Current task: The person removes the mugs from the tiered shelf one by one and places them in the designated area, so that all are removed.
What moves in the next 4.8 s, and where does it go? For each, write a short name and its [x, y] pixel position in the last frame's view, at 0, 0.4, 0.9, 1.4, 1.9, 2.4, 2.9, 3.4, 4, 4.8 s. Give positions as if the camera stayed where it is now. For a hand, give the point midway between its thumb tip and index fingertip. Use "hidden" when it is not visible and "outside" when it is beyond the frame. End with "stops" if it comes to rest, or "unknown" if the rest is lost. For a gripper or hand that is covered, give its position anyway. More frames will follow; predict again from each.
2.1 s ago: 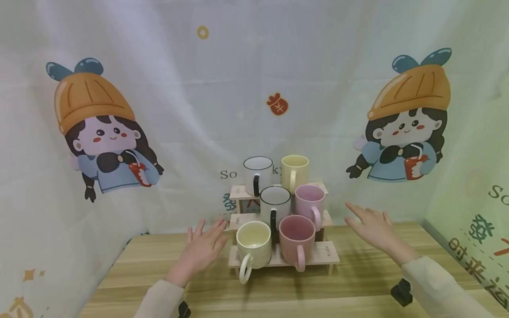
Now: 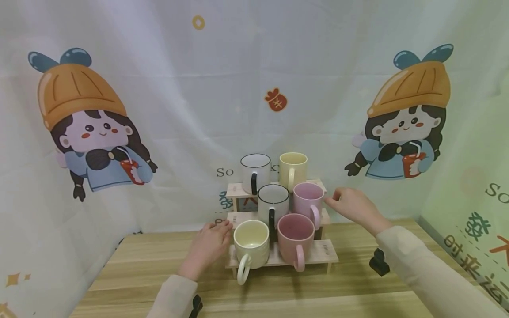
yellow mug: [293, 168] [293, 168] [293, 168] [293, 168] [293, 168] [293, 168] [293, 168] [291, 168] [291, 168] [296, 158]
right hand: [318, 199] [315, 195] [311, 190] [306, 187] [302, 180] [292, 175] [282, 175] [282, 175] [282, 175] [289, 163]

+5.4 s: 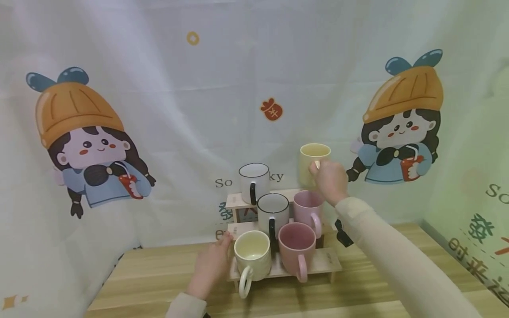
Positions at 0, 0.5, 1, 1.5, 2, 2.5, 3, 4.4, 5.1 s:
yellow mug: [313, 163] [331, 167] [338, 175] [343, 190] [347, 204] [347, 214] [344, 221] [340, 223] [337, 227]
right hand: [307, 170] [323, 173] [330, 180] [335, 194] [338, 206] [337, 216] [334, 222] stops

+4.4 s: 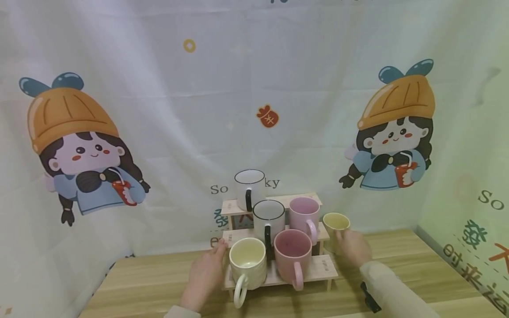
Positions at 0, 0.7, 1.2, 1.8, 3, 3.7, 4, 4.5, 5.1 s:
right hand: [328, 232] [331, 230] [329, 227] [325, 221] [305, 209] [294, 207] [291, 204] [282, 202] [271, 197]

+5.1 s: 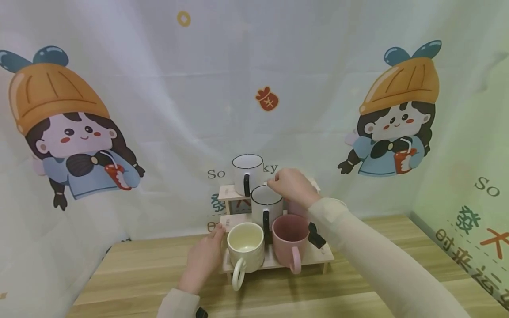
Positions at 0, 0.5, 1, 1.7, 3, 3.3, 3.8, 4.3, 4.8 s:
white mug with black rim and handle: [248, 173] [248, 173] [248, 173] [246, 173] [249, 166] [254, 163] [267, 160] [285, 156] [304, 157]
right hand: [269, 184] [262, 180] [252, 176] [239, 179] [246, 170] [251, 168] [266, 163] [283, 161] [301, 161]

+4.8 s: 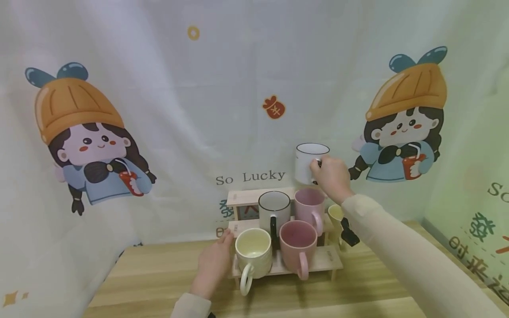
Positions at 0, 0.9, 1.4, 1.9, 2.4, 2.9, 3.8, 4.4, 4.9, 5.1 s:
white mug with black rim and handle: [310, 163] [344, 172] [356, 184] [367, 196] [370, 205] [368, 213] [366, 219] [364, 217] stops
right hand: [307, 167] [339, 177] [351, 188] [362, 200] [365, 209] [361, 216] [358, 226] [360, 219] [341, 215] [337, 214]

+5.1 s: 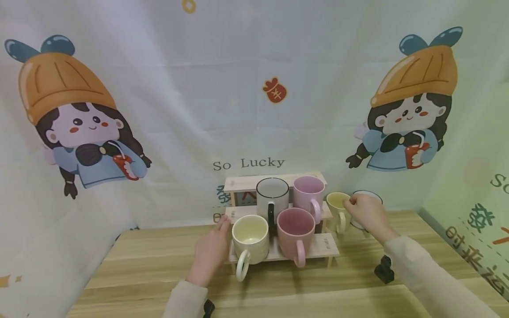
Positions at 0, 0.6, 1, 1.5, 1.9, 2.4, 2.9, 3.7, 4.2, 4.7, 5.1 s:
light pink-lilac mug: [308, 196] [308, 196] [308, 196] [308, 196] [311, 196] [326, 193] [337, 194] [360, 200] [364, 209] [362, 215] [359, 226]
right hand: [336, 203] [314, 201] [305, 203] [304, 203] [307, 202] [321, 200] [334, 201] [354, 207] [357, 214] [356, 221] [353, 228]

